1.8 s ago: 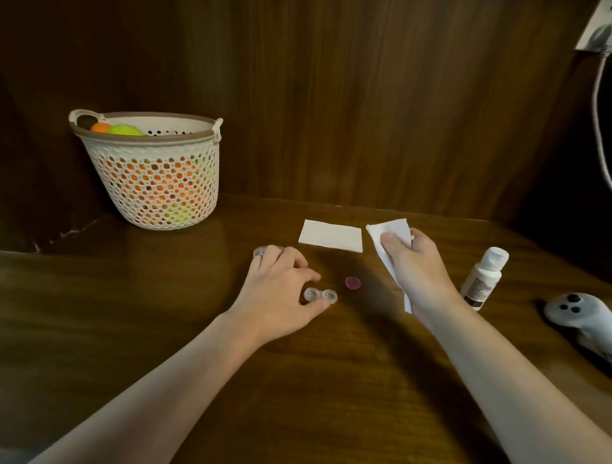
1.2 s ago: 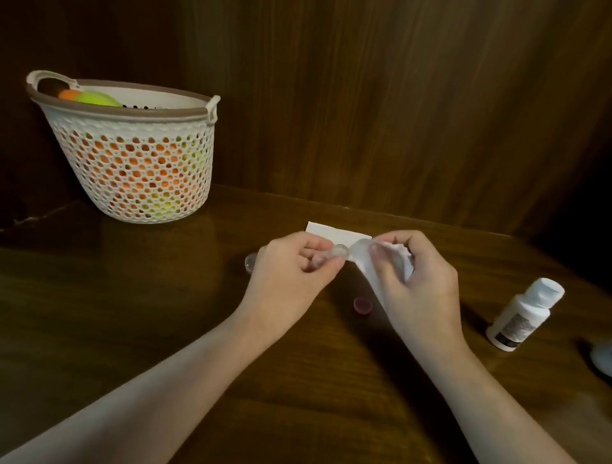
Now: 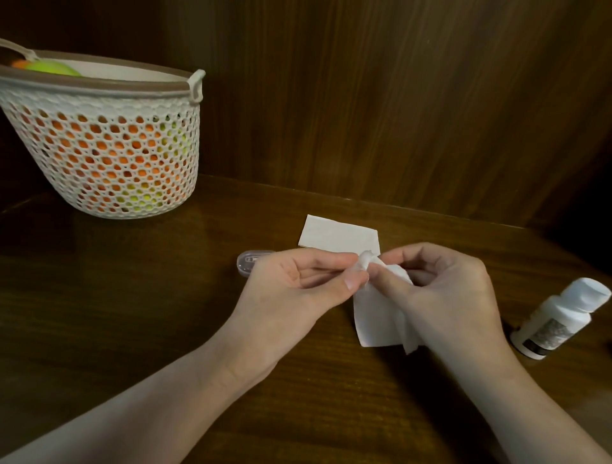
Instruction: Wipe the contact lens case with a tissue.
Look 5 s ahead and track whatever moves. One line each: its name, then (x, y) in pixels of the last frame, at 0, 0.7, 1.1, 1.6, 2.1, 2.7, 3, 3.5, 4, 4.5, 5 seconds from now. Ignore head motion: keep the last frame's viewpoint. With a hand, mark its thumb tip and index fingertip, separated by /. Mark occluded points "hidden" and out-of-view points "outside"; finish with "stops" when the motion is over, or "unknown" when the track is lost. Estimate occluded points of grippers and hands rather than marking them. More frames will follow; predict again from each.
clear contact lens case: (364, 261) (363, 267) (348, 271) (355, 272) (362, 278) (365, 281) (363, 283) (364, 278) (352, 273) (344, 265) (346, 263)
white wiping tissue: (381, 306) (378, 313) (376, 303) (385, 300) (391, 311) (397, 308) (395, 310) (393, 304) (402, 293) (383, 318) (383, 308)
left hand: (357, 280)/(356, 255) (346, 283)/(354, 270) (343, 276)/(345, 251) (348, 279)/(359, 250) (353, 289)/(362, 261) (357, 289)/(371, 264) (354, 288)/(370, 265) (356, 281)/(370, 259) (350, 282)/(359, 250) (342, 271)/(351, 234) (343, 267)/(351, 237)
right hand: (363, 268)/(379, 265) (359, 266)/(370, 268) (349, 282)/(353, 270) (358, 273)/(365, 266) (361, 279)/(370, 281) (369, 269)/(376, 273) (363, 274)/(370, 276) (371, 261)/(377, 265) (380, 259)/(389, 250) (356, 284)/(359, 281) (360, 288)/(372, 255)

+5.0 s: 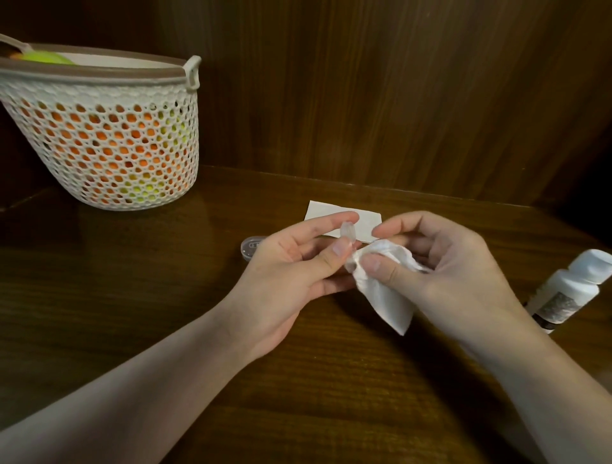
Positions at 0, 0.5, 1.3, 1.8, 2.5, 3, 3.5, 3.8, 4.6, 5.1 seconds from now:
clear contact lens case: (349, 243) (343, 239) (353, 242) (348, 243) (349, 242) (339, 237) (349, 251) (345, 252) (351, 261) (353, 251)
white wiping tissue: (386, 285) (382, 273) (389, 272) (380, 272) (381, 273) (404, 239) (382, 251) (378, 262) (386, 272) (377, 281)
left hand: (346, 247)/(353, 217) (340, 243)/(343, 212) (349, 250)/(355, 219) (345, 250)/(351, 218) (345, 250)/(351, 219) (332, 234)/(341, 210) (345, 243)/(362, 232) (340, 243)/(359, 230) (347, 249)/(360, 252) (347, 254)/(357, 232)
right hand: (363, 265)/(374, 234) (353, 273)/(360, 254) (363, 254)/(356, 257) (353, 254)/(353, 260) (354, 254)/(356, 244) (399, 230)/(424, 193) (367, 247)/(370, 234) (364, 256)/(361, 241) (362, 265)/(362, 253) (361, 268)/(363, 245)

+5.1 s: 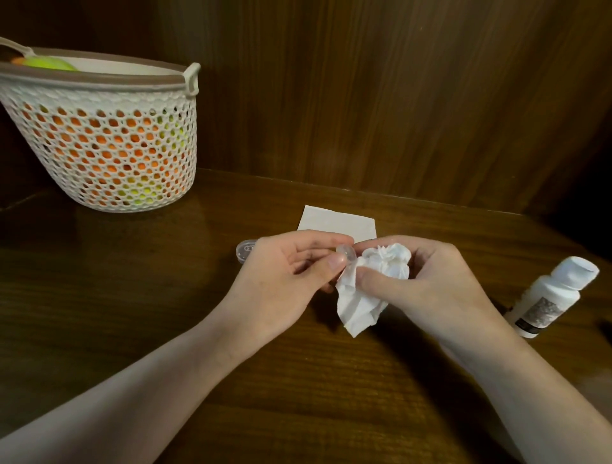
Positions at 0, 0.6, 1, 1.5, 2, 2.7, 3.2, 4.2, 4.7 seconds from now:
clear contact lens case: (345, 255) (347, 252) (344, 249) (337, 248) (348, 259) (342, 253) (341, 249) (339, 241) (337, 239)
white wiping tissue: (368, 285) (374, 284) (366, 284) (374, 287) (371, 302) (365, 290) (375, 275) (369, 265) (371, 264)
left hand: (339, 258)/(349, 237) (340, 259)/(347, 233) (339, 253)/(346, 225) (326, 247)/(336, 221) (340, 259)/(357, 241) (341, 248)/(344, 236) (337, 265)/(348, 234) (330, 250)/(336, 227) (331, 244)/(336, 217)
right hand: (352, 272)/(355, 249) (357, 258)/(362, 240) (356, 255)/(359, 236) (372, 255)/(364, 239) (357, 264)/(355, 262) (351, 270)/(350, 258) (369, 244)/(368, 231) (357, 250)/(356, 236) (369, 243)/(351, 248)

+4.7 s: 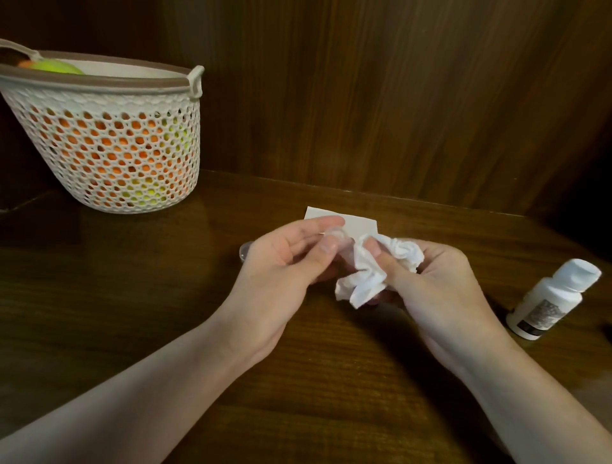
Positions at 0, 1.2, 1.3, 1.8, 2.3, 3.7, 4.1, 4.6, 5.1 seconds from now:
clear contact lens case: (339, 241) hidden hidden (352, 272) (356, 277) (339, 297) (339, 306) stops
white wiping tissue: (374, 266) (396, 254) (391, 259) (401, 256) (400, 263) (433, 246) (435, 244) (443, 241) (410, 241)
pink lens case cap: (373, 299) (373, 299) (373, 299) (373, 299) (373, 299) (373, 299) (373, 299) (369, 288) (345, 254)
left hand: (334, 245)/(339, 219) (347, 271)/(352, 235) (348, 274)/(361, 244) (351, 283)/(373, 254) (362, 284)/(351, 225) (339, 301)/(366, 279) (353, 307)/(369, 261) (386, 290)/(385, 273) (347, 268)/(346, 220)
right hand: (372, 245)/(354, 250) (374, 248)/(367, 237) (367, 255)/(363, 236) (382, 246)/(370, 240) (369, 252)/(366, 260) (410, 218)/(415, 229) (415, 216)/(426, 225) (420, 225)/(449, 228) (375, 255)/(380, 224)

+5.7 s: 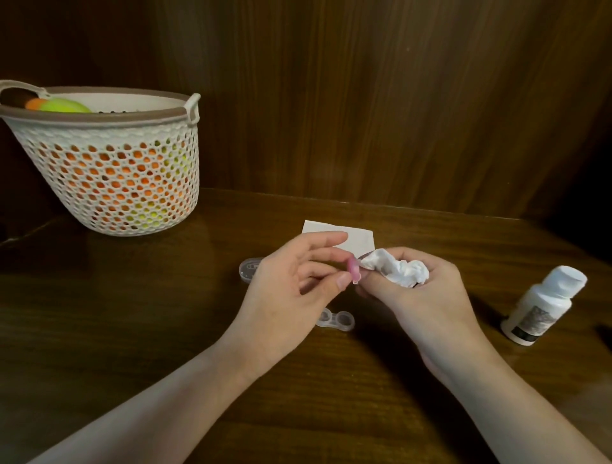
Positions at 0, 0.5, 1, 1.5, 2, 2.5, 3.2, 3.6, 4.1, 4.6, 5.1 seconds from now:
white wiping tissue: (394, 268) (387, 262) (372, 269) (374, 281) (378, 274) (367, 274) (380, 269) (383, 269) (384, 265) stops
pink lens case cap: (354, 269) (335, 252) (341, 259) (346, 264) (350, 267) (341, 260) (349, 268) (351, 267) (352, 265) (343, 267) (349, 277)
left hand: (345, 278)/(343, 236) (335, 266)/(334, 239) (337, 273)/(340, 242) (341, 278)/(343, 247) (347, 278)/(351, 250) (337, 273)/(338, 248) (343, 279)/(352, 256) (342, 277)/(350, 254) (344, 278)/(351, 253) (342, 285)/(343, 250) (351, 283)/(336, 227)
right hand: (349, 266)/(358, 257) (380, 242)/(371, 240) (360, 252)/(348, 253) (349, 275)/(355, 262) (350, 270)/(362, 259) (337, 286)/(346, 263) (352, 271)/(358, 268) (353, 267)/(354, 267) (356, 262)/(355, 252) (366, 260)/(356, 246) (364, 260)/(357, 248)

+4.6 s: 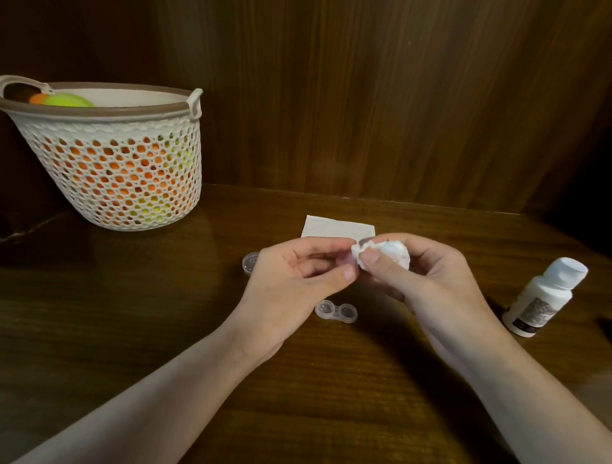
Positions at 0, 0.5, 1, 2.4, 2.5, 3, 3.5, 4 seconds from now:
white wiping tissue: (383, 255) (384, 256) (373, 265) (382, 280) (380, 281) (379, 263) (378, 261) (367, 268)
pink lens case cap: (346, 259) (352, 269) hidden hidden hidden (361, 290) stops
pink lens case cap: hidden hidden hidden hidden hidden (329, 272) (343, 262) (336, 258)
left hand: (345, 277)/(346, 243) (354, 274)/(339, 220) (344, 279)/(330, 213) (309, 287)/(309, 267) (307, 287)/(312, 267) (334, 281)/(342, 228) (345, 276)/(337, 221) (337, 271)/(327, 227)
right hand: (370, 252)/(359, 239) (367, 252)/(360, 240) (354, 266)/(351, 252) (360, 287)/(363, 284) (358, 287)/(361, 285) (353, 267)/(361, 256) (352, 269)/(359, 251) (348, 276)/(345, 256)

